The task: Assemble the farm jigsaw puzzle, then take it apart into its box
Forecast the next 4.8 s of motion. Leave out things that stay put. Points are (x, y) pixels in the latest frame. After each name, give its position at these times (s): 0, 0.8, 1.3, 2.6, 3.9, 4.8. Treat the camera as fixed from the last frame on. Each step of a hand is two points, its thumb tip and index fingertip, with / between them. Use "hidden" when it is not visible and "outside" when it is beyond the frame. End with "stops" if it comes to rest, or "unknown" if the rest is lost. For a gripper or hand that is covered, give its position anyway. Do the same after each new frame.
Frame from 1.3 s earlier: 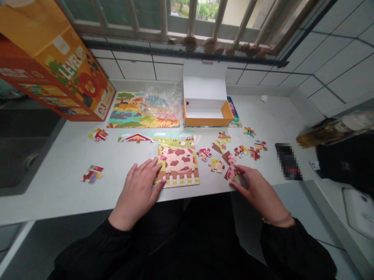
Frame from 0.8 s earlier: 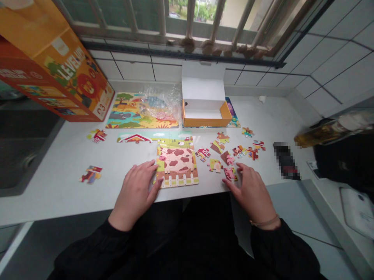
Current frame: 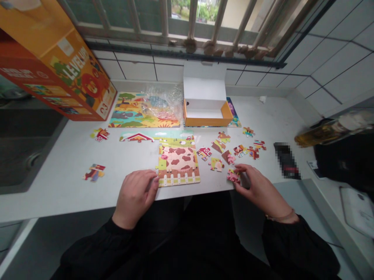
pink pig puzzle piece: (234, 177) (172, 179) (159, 179) (152, 181) (157, 187) (246, 171)
left hand: (156, 181)/(157, 179) (149, 188)/(151, 191) (160, 182)/(162, 173) (145, 191)/(156, 185) (151, 191)/(158, 189) (147, 183)/(148, 180)
right hand: (235, 181)/(235, 169) (177, 193)/(166, 195) (186, 180)/(182, 177) (185, 182)/(180, 178) (187, 181)/(181, 176) (247, 167)/(250, 166)

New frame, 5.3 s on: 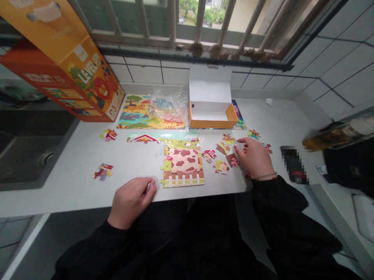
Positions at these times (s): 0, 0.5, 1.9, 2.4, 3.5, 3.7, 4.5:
red and purple puzzle piece: (103, 171) (103, 171) (103, 171) (103, 171) (103, 171) (115, 169) (141, 169)
left hand: (153, 184)/(153, 184) (153, 184)/(153, 184) (153, 183)/(153, 185) (153, 184)/(153, 185) (146, 182)/(146, 183) (119, 172)/(116, 165) (140, 169)/(142, 165)
right hand: (236, 147)/(237, 142) (235, 144)/(233, 138) (236, 148)/(239, 138) (238, 149)/(243, 140) (221, 177)/(221, 179) stops

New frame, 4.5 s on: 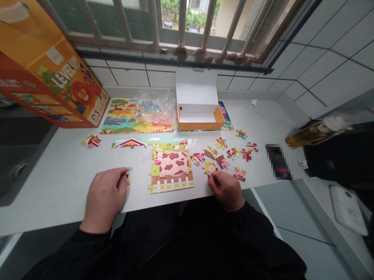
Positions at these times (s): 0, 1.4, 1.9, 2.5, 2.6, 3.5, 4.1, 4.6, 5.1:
lime and tan puzzle piece: (221, 143) (221, 143) (221, 143) (219, 144) (221, 144) (152, 187) (148, 189) (142, 188) (139, 177)
red and purple puzzle piece: (127, 177) (114, 163) (113, 162) (112, 164) (112, 163) (110, 164) stops
left hand: (126, 177)/(128, 172) (129, 177)/(124, 160) (126, 175)/(126, 164) (126, 175)/(125, 167) (126, 175)/(124, 167) (127, 177)/(127, 170) (149, 195)/(154, 182) (143, 195)/(148, 185) (142, 183)/(144, 175)
right hand: (210, 176)/(210, 180) (212, 176)/(212, 179) (203, 173)/(214, 165) (222, 148)/(218, 138) (222, 148)/(218, 139) (161, 182)/(154, 172) (177, 178)/(174, 174) (178, 179)/(175, 177) (178, 179)/(176, 177)

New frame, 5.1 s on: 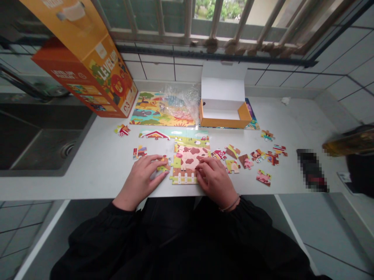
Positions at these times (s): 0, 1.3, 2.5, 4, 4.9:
lime and tan puzzle piece: (163, 166) (166, 164) (166, 163) (164, 161) (145, 151)
brown puzzle piece with green stripe: (233, 152) (233, 152) (233, 152) (233, 152) (206, 156)
right hand: (199, 172)/(197, 171) (199, 172)/(197, 171) (199, 172)/(196, 171) (219, 162)/(215, 158) (208, 159)/(212, 155)

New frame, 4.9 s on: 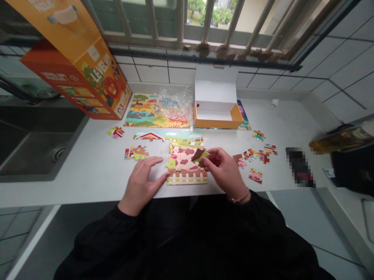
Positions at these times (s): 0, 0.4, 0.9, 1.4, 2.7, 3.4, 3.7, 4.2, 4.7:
brown puzzle piece with green stripe: (200, 156) (175, 173) (157, 166) (152, 168) (161, 180) (162, 176) (161, 176) (163, 175) (173, 175)
assembled cow puzzle section: (186, 160) (186, 160) (186, 160) (186, 160) (186, 160) (186, 160) (186, 160) (186, 160) (196, 158)
left hand: (166, 173)/(163, 161) (180, 182)/(176, 162) (166, 171)/(158, 158) (154, 174)/(151, 167) (157, 185)/(164, 175) (166, 192)/(171, 181) (166, 193)/(172, 181) (170, 195)/(176, 180) (180, 193)/(186, 180)
right hand: (202, 158)/(205, 155) (181, 172)/(180, 166) (196, 171)/(194, 168) (195, 173)/(193, 173) (194, 175)/(192, 174) (193, 174)/(191, 174) (194, 174)/(191, 174) (195, 176)/(191, 174) (204, 177)/(200, 174)

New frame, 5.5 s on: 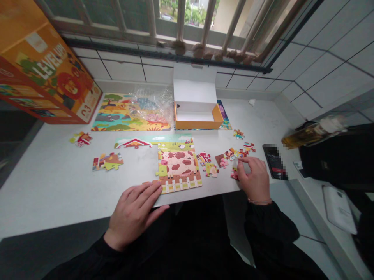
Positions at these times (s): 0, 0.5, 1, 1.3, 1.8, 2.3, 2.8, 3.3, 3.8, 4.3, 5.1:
red and purple puzzle piece: (98, 163) (98, 163) (98, 163) (98, 163) (98, 163) (96, 163) (87, 164) (89, 166) (89, 164) (89, 164) hidden
left hand: (162, 204)/(166, 188) (163, 204)/(166, 188) (163, 204)/(164, 190) (164, 207)/(162, 193) (133, 187)/(135, 173) (99, 172)/(102, 158) (92, 170)/(88, 159) (95, 168)/(97, 161) (94, 139)/(79, 139) (81, 144)/(76, 137) (98, 147)/(100, 144)
right hand: (240, 163)/(238, 161) (226, 166)/(229, 162) (222, 166)/(226, 164) (224, 167)/(227, 162) (226, 165)/(227, 163) (227, 166)/(228, 164) (220, 164)/(228, 158) (220, 165)/(227, 159) (221, 165)/(227, 159) (222, 165)/(227, 160) (225, 165)/(227, 158)

